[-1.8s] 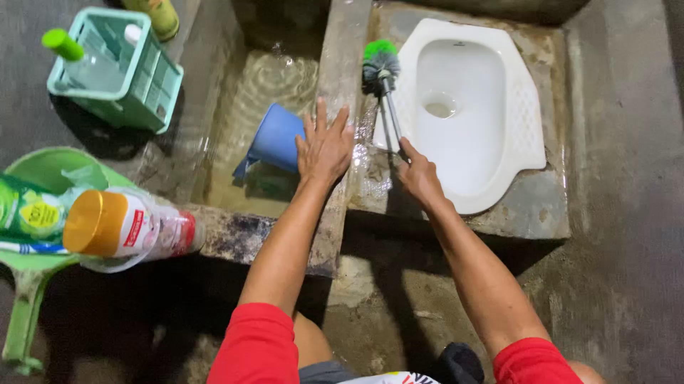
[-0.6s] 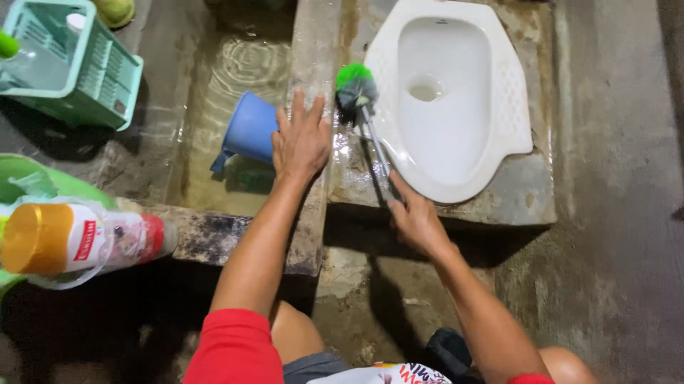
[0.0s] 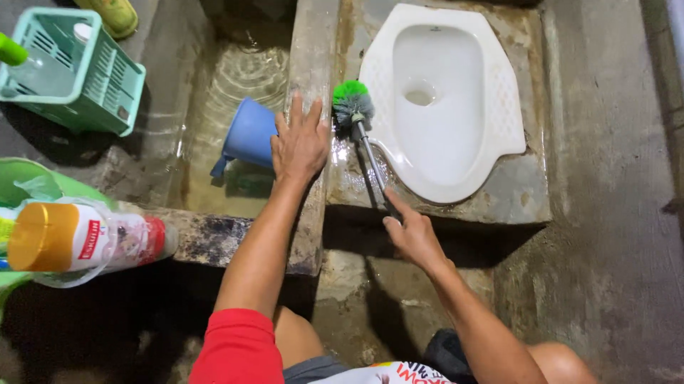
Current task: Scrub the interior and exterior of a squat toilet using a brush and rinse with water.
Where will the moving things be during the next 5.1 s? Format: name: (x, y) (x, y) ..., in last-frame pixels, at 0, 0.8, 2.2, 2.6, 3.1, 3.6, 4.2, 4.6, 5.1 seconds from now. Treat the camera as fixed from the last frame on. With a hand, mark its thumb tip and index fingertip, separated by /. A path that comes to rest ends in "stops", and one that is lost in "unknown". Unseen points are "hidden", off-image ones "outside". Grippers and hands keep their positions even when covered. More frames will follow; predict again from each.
green and grey toilet brush: (366, 142) (371, 152) (368, 155) (369, 100) (365, 113) (361, 133) (362, 105) (357, 79) (361, 134)
right hand: (387, 216)/(388, 183) (395, 234)/(396, 202) (385, 232)/(389, 193) (381, 174)/(382, 137) (381, 187)/(383, 152) (378, 210)/(381, 174) (371, 180)/(374, 147) (368, 148)/(367, 118) (371, 211)/(376, 176)

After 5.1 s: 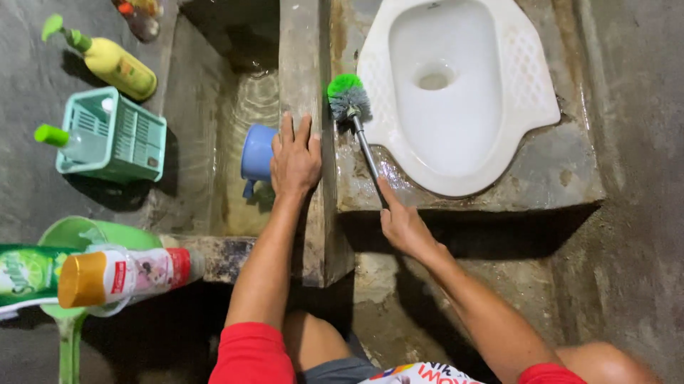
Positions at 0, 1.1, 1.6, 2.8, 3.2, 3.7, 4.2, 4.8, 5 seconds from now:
green and grey toilet brush: (361, 137) (369, 117) (385, 207) (377, 155) (352, 133) (373, 142) (359, 93) (353, 72) (358, 91)
left hand: (316, 138)/(307, 115) (325, 154)/(312, 131) (331, 164)/(316, 139) (332, 142)/(315, 121) (331, 141)/(312, 118) (333, 140)/(317, 115) (329, 140)/(315, 115) (320, 138)/(307, 114) (323, 136)/(308, 112)
right hand: (386, 211)/(385, 175) (402, 182)/(398, 146) (428, 289)/(420, 246) (406, 227)/(409, 193) (380, 191)/(369, 163) (409, 219)/(407, 182) (385, 159)/(384, 127) (376, 137)/(375, 105) (383, 160)/(382, 125)

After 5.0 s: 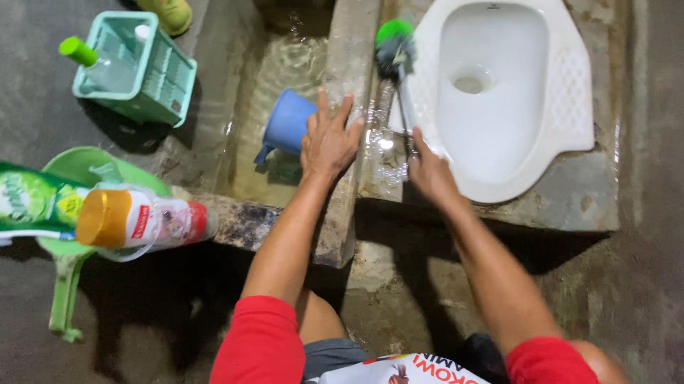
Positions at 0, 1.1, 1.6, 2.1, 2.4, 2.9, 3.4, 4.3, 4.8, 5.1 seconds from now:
green and grey toilet brush: (404, 83) (402, 69) (397, 102) (400, 20) (402, 72) (398, 20) (402, 78) (405, 124) (407, 146) (407, 131)
left hand: (361, 123)/(350, 95) (358, 123)/(347, 93) (359, 121)/(347, 91) (355, 118)/(342, 90) (360, 120)/(350, 92) (352, 120)/(341, 91) (359, 125)/(350, 97) (410, 179)/(396, 167) (397, 213)/(383, 188) (390, 193)/(381, 170)
right hand: (413, 159)/(420, 123) (410, 143)/(414, 110) (403, 182)/(411, 148) (402, 85)/(407, 54) (408, 150)/(412, 118) (400, 85)/(404, 53) (408, 155)/(415, 123) (439, 158)/(402, 155) (455, 184)/(465, 168) (487, 170)/(511, 150)

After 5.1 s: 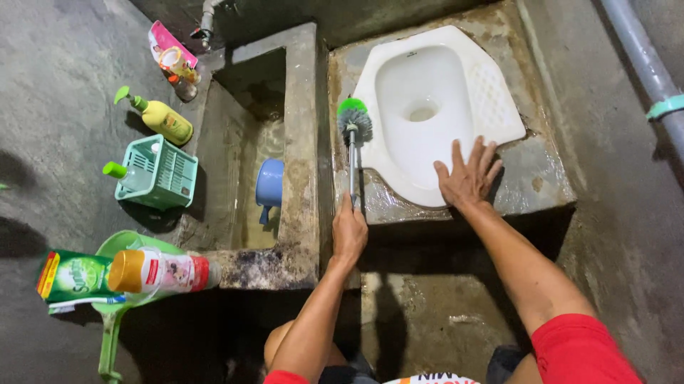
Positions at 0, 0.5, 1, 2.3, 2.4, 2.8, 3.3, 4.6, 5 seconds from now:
green and grey toilet brush: (353, 154) (356, 85) (352, 110) (353, 114) (356, 119) (346, 90) (357, 116) (351, 98) (349, 112)
left hand: (355, 208)/(344, 191) (356, 133)/(350, 119) (356, 169)/(344, 151) (353, 169)/(351, 161) (358, 181)/(347, 159) (355, 147)/(342, 127) (361, 179)/(350, 159) (357, 157)/(347, 135) (355, 176)/(345, 152)
right hand: (435, 165)/(454, 141) (445, 157)/(481, 138) (439, 160)/(471, 140) (441, 159)/(470, 140) (440, 160)/(470, 141) (433, 161)/(461, 141) (445, 163)/(473, 143) (440, 165)/(466, 142) (442, 166)/(468, 143)

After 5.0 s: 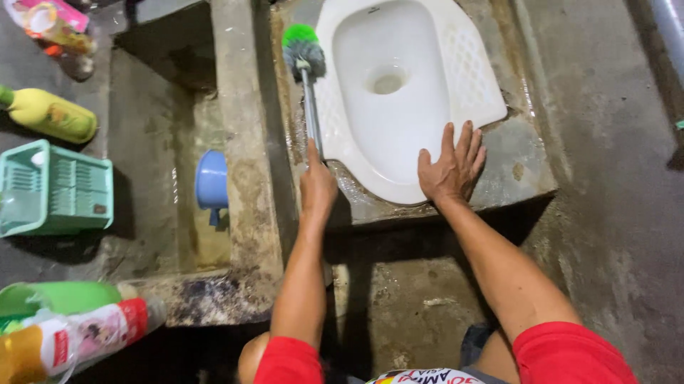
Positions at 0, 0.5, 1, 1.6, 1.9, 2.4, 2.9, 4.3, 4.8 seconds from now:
green and grey toilet brush: (307, 90) (316, 88) (295, 50) (307, 98) (296, 75) (314, 114) (319, 129) (310, 100) (310, 126)
left hand: (322, 169)/(307, 140) (328, 166)/(314, 138) (310, 125)/(297, 98) (320, 178)/(306, 149) (312, 146)/(296, 121) (326, 196)/(311, 168) (330, 219)/(313, 186) (325, 178)/(310, 153) (323, 200)/(309, 177)

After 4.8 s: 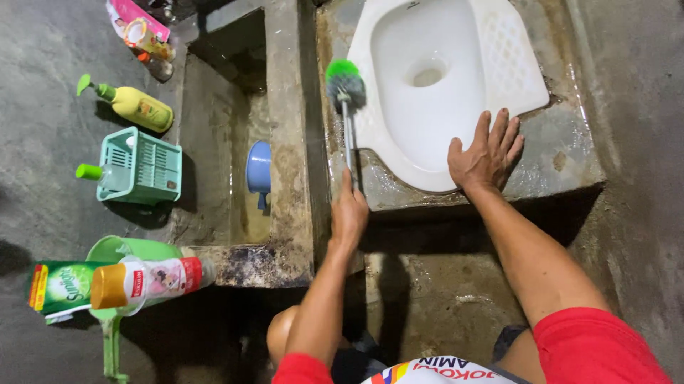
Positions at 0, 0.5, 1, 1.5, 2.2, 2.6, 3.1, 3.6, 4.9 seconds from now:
green and grey toilet brush: (345, 121) (348, 147) (347, 89) (347, 117) (348, 139) (352, 98) (344, 112) (365, 152) (443, 107)
left hand: (354, 189)/(342, 168) (358, 221)/(343, 194) (354, 159)/(344, 134) (354, 191)/(342, 166) (359, 217)/(344, 194) (360, 165)/(355, 149) (354, 183)/(344, 161) (369, 225)/(357, 201) (433, 161)/(427, 142)
right hand: (456, 141)/(489, 111) (455, 143)/(489, 112) (457, 140)/(490, 109) (452, 144)/(486, 114) (452, 144)/(485, 114) (457, 143)/(491, 112) (453, 146)/(487, 116) (492, 131)/(516, 110) (517, 144)/(533, 122)

